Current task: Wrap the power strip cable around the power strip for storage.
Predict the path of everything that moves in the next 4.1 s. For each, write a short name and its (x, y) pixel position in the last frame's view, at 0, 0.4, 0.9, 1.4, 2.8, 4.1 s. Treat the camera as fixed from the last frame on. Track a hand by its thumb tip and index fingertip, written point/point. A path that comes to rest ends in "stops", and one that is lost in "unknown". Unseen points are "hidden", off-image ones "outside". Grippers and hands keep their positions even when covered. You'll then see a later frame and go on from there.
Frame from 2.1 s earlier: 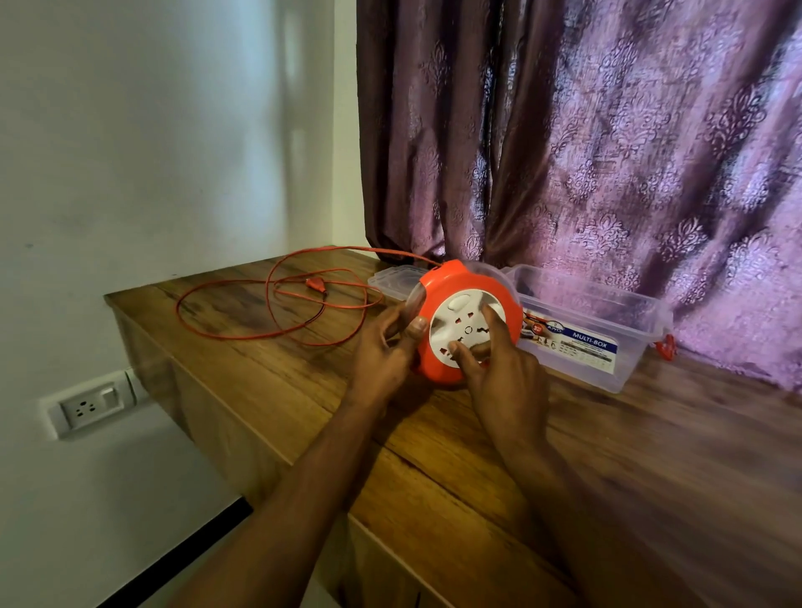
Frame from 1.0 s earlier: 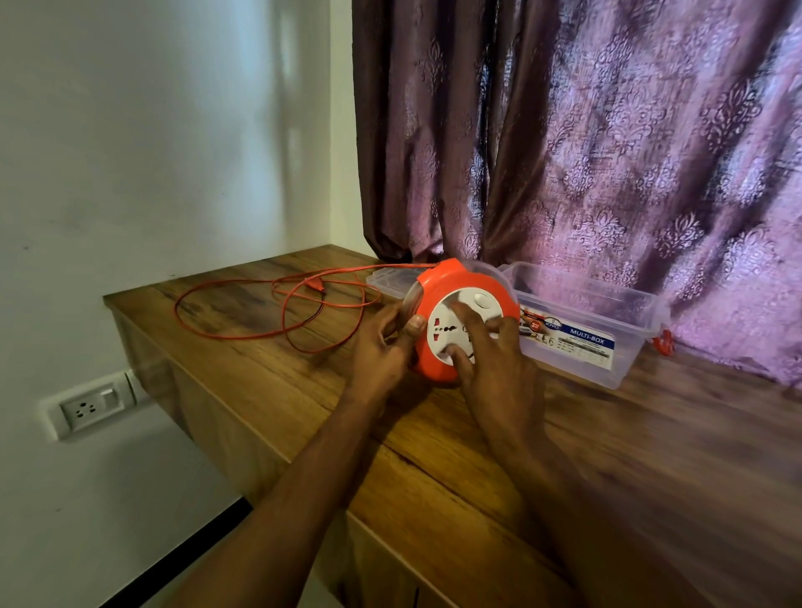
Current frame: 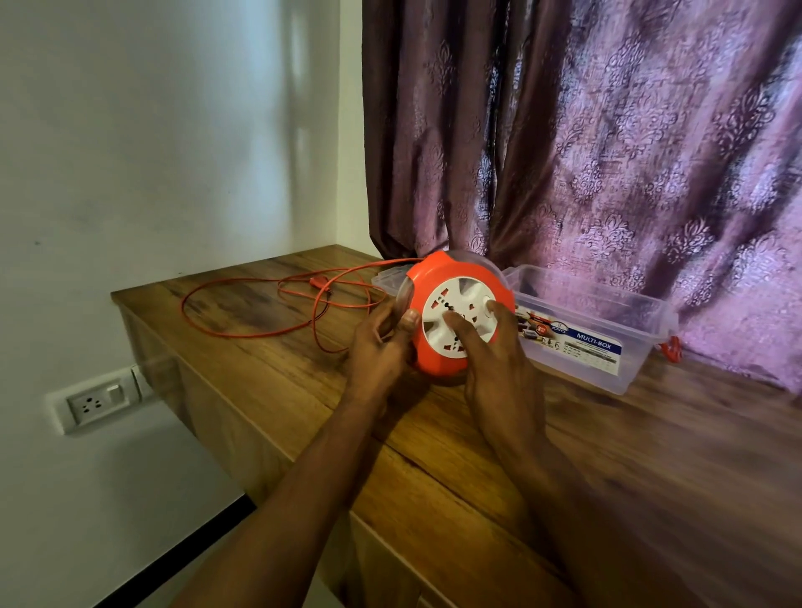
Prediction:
right hand: (473, 365)/(451, 311) (470, 371)/(437, 316) (475, 370)/(443, 314) (462, 364)/(436, 325) (459, 364)/(438, 324) (469, 368)/(446, 323)

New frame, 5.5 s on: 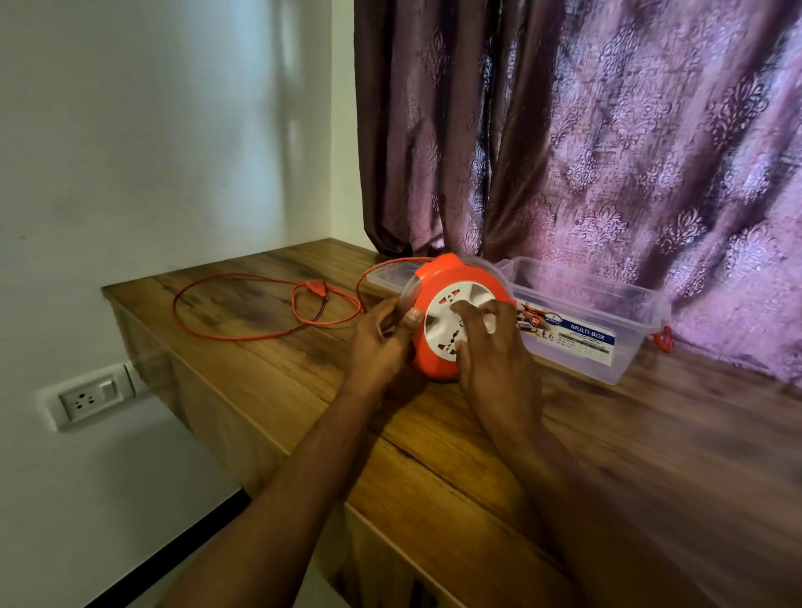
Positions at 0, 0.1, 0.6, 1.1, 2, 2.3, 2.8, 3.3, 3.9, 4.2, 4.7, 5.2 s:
right hand: (458, 344)/(458, 302) (462, 359)/(441, 313) (466, 354)/(440, 309) (445, 335)/(478, 296) (460, 354)/(435, 310) (464, 349)/(445, 303) (445, 336)/(472, 295) (469, 322)/(487, 300) (467, 355)/(441, 303) (448, 333)/(473, 290) (473, 316)/(492, 315) (461, 345)/(449, 300)

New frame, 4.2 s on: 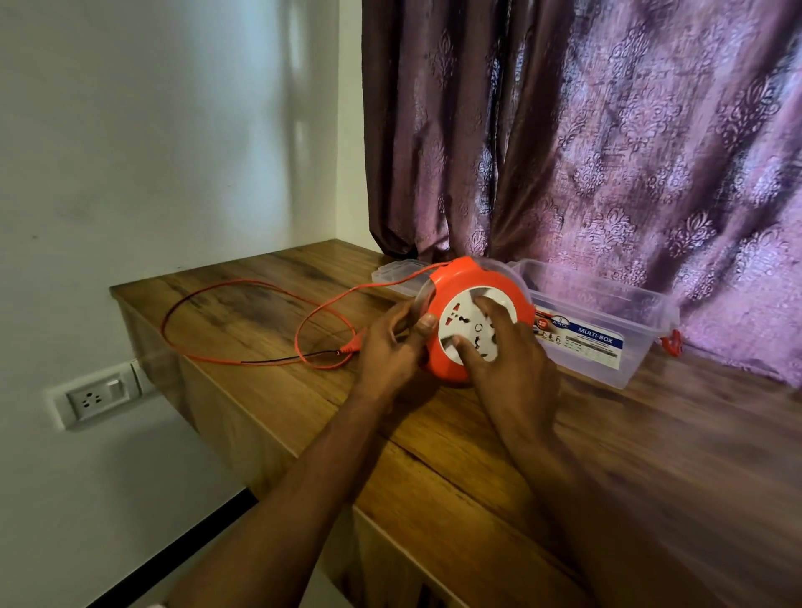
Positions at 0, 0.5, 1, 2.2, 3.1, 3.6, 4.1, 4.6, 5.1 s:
right hand: (455, 335)/(480, 292) (480, 318)/(500, 317) (468, 347)/(456, 302) (463, 347)/(459, 297) (453, 327)/(492, 301) (467, 332)/(493, 304) (468, 352)/(453, 304) (453, 340)/(467, 294) (465, 322)/(499, 314)

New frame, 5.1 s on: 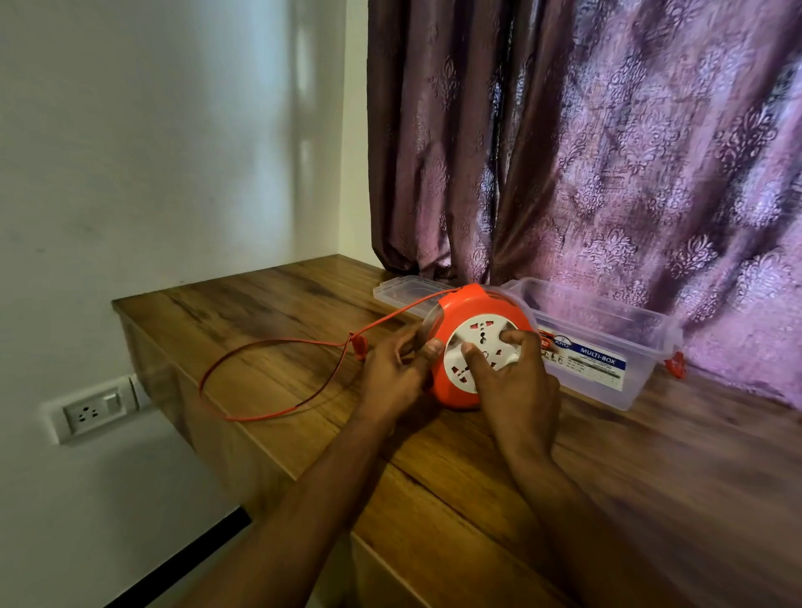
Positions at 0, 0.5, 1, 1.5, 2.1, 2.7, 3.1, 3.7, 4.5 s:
right hand: (467, 342)/(501, 334) (476, 380)/(449, 329) (456, 358)/(479, 312) (463, 349)/(503, 333) (472, 375)/(445, 329) (468, 341)/(479, 303) (479, 340)/(498, 322) (470, 367)/(461, 319) (491, 340)/(512, 334)

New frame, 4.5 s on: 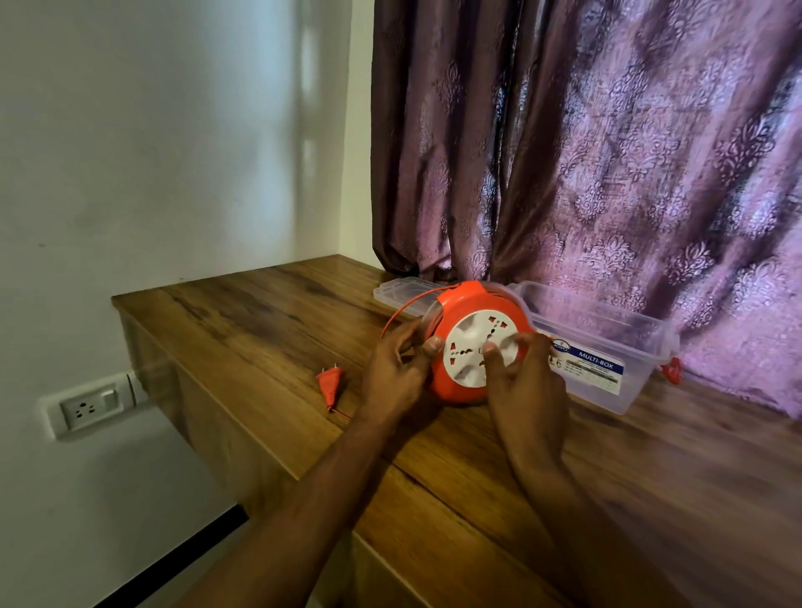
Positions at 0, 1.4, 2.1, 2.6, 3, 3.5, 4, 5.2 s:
orange and white round power strip reel: (481, 342) (484, 337) (482, 337) (485, 332) (488, 313) (483, 325) (464, 311) (475, 323)
left hand: (443, 335)/(437, 317) (439, 333)/(437, 309) (436, 336)/(435, 312) (448, 340)/(447, 316) (464, 342)/(446, 309) (446, 344)/(444, 329) (435, 336)/(431, 322) (441, 338)/(443, 324)
right hand: (492, 342)/(513, 336) (491, 331)/(499, 343) (458, 341)/(496, 306) (479, 316)/(509, 315) (476, 310)/(516, 288) (489, 309)/(483, 332) (460, 340)/(484, 292) (452, 336)/(487, 301)

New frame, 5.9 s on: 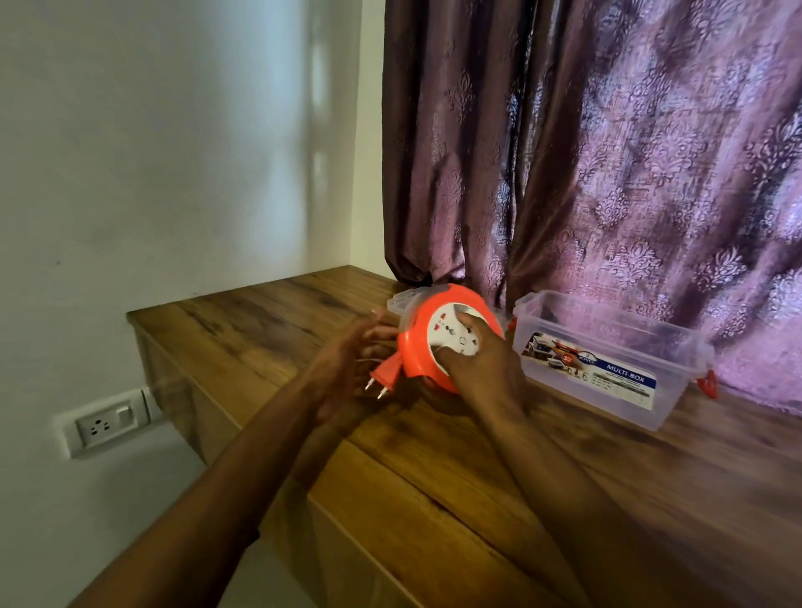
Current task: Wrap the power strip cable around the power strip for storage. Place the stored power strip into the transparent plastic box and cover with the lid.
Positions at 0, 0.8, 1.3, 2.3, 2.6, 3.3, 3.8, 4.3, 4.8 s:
orange and white round power strip reel: (450, 336) (368, 367) (373, 381) (373, 381) (373, 381) (367, 369) (373, 326) (455, 299) (507, 391)
transparent plastic box with red handles: (609, 359) (609, 359) (618, 361) (487, 436) stops
left hand: (388, 312)/(409, 338) (325, 355)/(311, 373) (427, 335)/(418, 340) (411, 357)/(421, 366) (399, 341)/(404, 355) (347, 352)/(317, 349) (360, 300)/(334, 299) (437, 254)/(407, 254) (522, 340)/(489, 316)
right hand: (435, 343)/(458, 309) (396, 339)/(404, 325) (624, 374)/(622, 351) (387, 409)/(404, 335) (395, 395)/(396, 362) (395, 347)/(402, 339) (395, 325)/(401, 313) (455, 221)/(462, 272) (498, 307)/(496, 332)

